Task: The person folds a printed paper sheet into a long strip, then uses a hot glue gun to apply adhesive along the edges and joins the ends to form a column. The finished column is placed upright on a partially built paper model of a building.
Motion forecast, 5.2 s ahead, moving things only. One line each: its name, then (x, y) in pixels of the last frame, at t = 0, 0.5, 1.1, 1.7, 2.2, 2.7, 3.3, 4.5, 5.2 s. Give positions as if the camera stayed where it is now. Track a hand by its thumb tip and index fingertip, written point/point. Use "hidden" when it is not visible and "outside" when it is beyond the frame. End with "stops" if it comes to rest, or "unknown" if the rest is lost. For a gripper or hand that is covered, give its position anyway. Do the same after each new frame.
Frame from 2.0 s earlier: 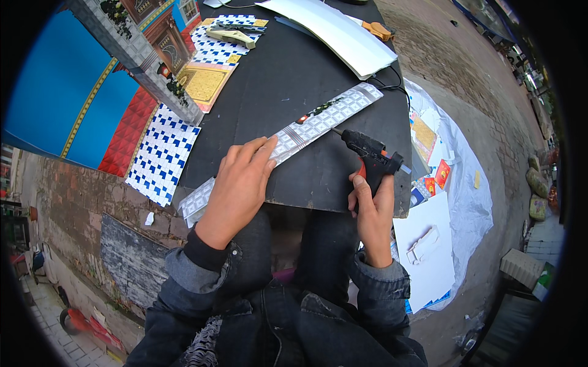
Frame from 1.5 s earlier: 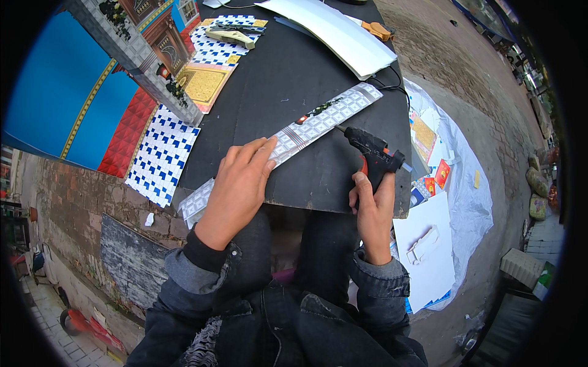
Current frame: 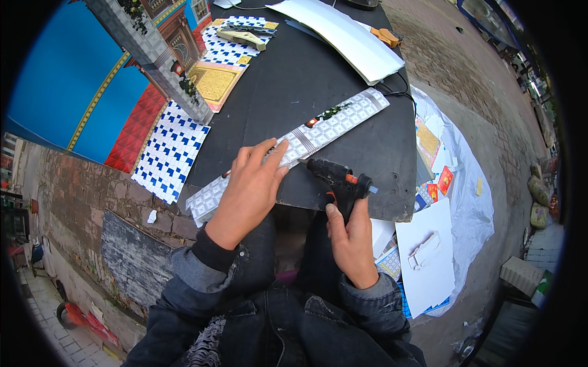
grey patterned paper column strip: (296, 147) (296, 146) (296, 146) (296, 146) (297, 145) (286, 142) (274, 145) (280, 120) (274, 123)
black hot glue gun: (342, 182) (350, 186) (403, 156) (403, 160) (403, 160) (403, 160) (403, 160) (403, 157) (337, 152)
left hand: (281, 170)/(284, 144) (268, 174)/(296, 147) (267, 181)/(301, 153) (269, 182)/(300, 151) (275, 178)/(290, 147) (285, 191)/(288, 156) (290, 199)/(283, 161) (256, 184)/(240, 144) (248, 174)/(242, 148)
right hand: (331, 206)/(346, 179) (344, 209)/(353, 188) (396, 173)/(408, 180) (346, 168)/(333, 130) (327, 177)/(318, 144) (294, 170)/(303, 145) (310, 119)/(328, 100) (403, 179)/(418, 167) (336, 179)/(337, 172)

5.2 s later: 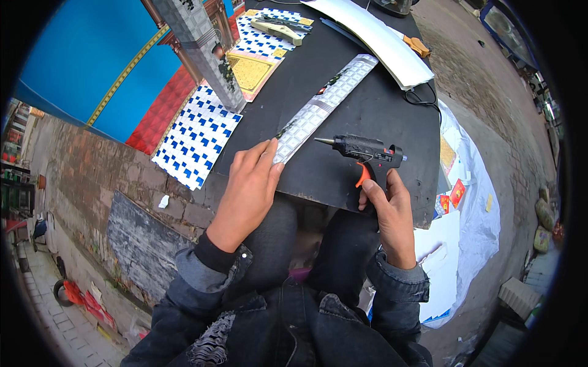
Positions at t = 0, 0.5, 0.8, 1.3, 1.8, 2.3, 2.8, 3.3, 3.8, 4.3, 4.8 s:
black hot glue gun: (370, 154) (347, 163) (355, 157) (361, 151) (347, 166) (342, 174) (328, 189) (309, 213) (298, 228) (418, 149) (426, 147)
right hand: (366, 181)/(366, 173) (342, 185)/(344, 170) (344, 181)/(351, 168) (350, 171)/(357, 171) (339, 190)/(351, 177) (335, 201)/(350, 178) (325, 217)/(339, 189) (305, 241)/(316, 213) (296, 253)/(306, 225) (420, 161)/(413, 178) (431, 163)/(446, 160)

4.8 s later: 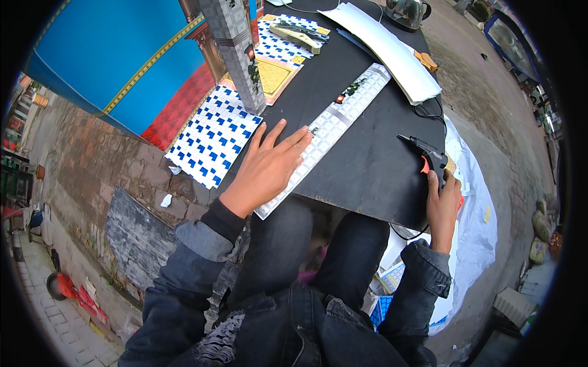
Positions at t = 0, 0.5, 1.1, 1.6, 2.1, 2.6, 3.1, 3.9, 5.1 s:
grey patterned paper column strip: (329, 127) (329, 124) (321, 104) (323, 97) (325, 102) (322, 107) (324, 100) stops
left hand: (295, 160)/(308, 137) (294, 161)/(302, 136) (308, 139)/(312, 113) (327, 126)/(328, 101) (314, 165)/(318, 139) (320, 205)/(315, 163) (306, 196)/(308, 161) (316, 215)/(306, 165) unknown
right hand: (436, 172)/(449, 171) (353, 111)/(356, 105) (337, 124)/(328, 108) (317, 210)/(303, 178) (328, 201)/(312, 176) (325, 144)/(317, 120) (330, 134)/(320, 110) (337, 118)/(333, 96) (344, 122)/(338, 97)

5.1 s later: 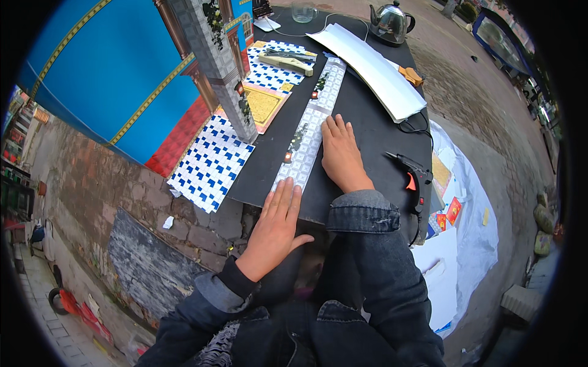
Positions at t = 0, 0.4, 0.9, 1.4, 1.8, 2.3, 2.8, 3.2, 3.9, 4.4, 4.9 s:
grey patterned paper column strip: (312, 123) (313, 123) (314, 123) (308, 119) (345, 198) (366, 194) (357, 203) (363, 201) (368, 163) (376, 147) (399, 178)
right hand: (332, 145)/(325, 121) (313, 198)/(305, 170) (328, 246)/(318, 221) (348, 197)/(351, 199) (373, 173)/(331, 157) (371, 190)/(363, 162) (367, 181)/(363, 168) (390, 153)/(375, 150) (365, 158)/(367, 147) (376, 172)/(345, 163) (425, 163)/(400, 147)

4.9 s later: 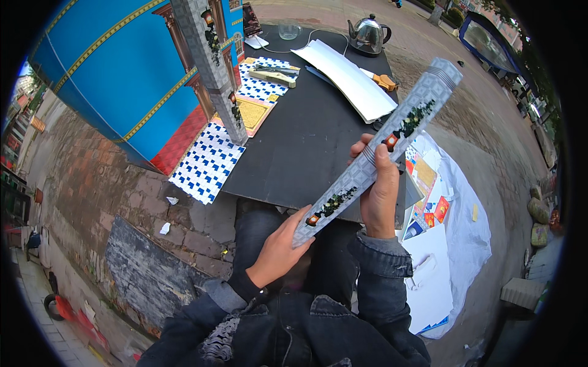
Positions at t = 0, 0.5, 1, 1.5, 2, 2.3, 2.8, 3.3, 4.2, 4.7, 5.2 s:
grey patterned paper column strip: (367, 165) (364, 180) (310, 140) (304, 132) (310, 127) (329, 146) (337, 150) (331, 142) (334, 149) stops
left hand: (311, 241)/(306, 206) (363, 194)/(335, 157) (333, 132)/(328, 137) (305, 133)/(324, 145) (342, 198)/(314, 150) (365, 236)/(374, 174) (371, 225)/(392, 225) (365, 209)/(389, 194) (366, 224)/(391, 211) (369, 224)/(379, 211) (370, 226)/(379, 216)
right hand: (385, 147)/(367, 138) (453, 202)/(438, 187) (346, 238)/(351, 221) (330, 238)/(339, 206) (357, 217)/(366, 206) (386, 219)/(396, 210) (387, 227)/(403, 217) (384, 220)/(393, 211) (385, 228)/(391, 216) (378, 218)/(399, 184) (394, 218)/(393, 195)

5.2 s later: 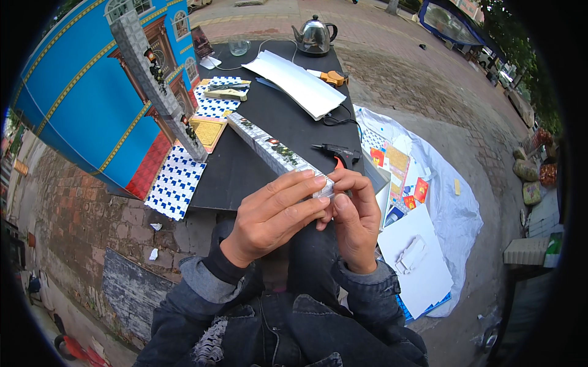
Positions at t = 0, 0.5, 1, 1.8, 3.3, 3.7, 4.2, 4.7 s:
grey patterned paper column strip: (266, 146) (272, 144) (230, 195) (227, 234) (220, 219) stops
black hot glue gun: (344, 155) (344, 155) (345, 156) (360, 222) (353, 227) (353, 234) (357, 229) (356, 234)
left hand: (318, 213)/(320, 201) (304, 202)/(320, 172) (231, 326)/(184, 304) (275, 235)/(268, 206) (271, 232)/(271, 206) (273, 234)/(276, 210) stops
right hand: (337, 201)/(331, 180) (347, 196)/(339, 178) (340, 171)/(354, 164) (351, 246)/(344, 218) (348, 249)/(344, 231) (349, 255)/(348, 247) (353, 253)/(352, 236) (353, 255)/(354, 235)

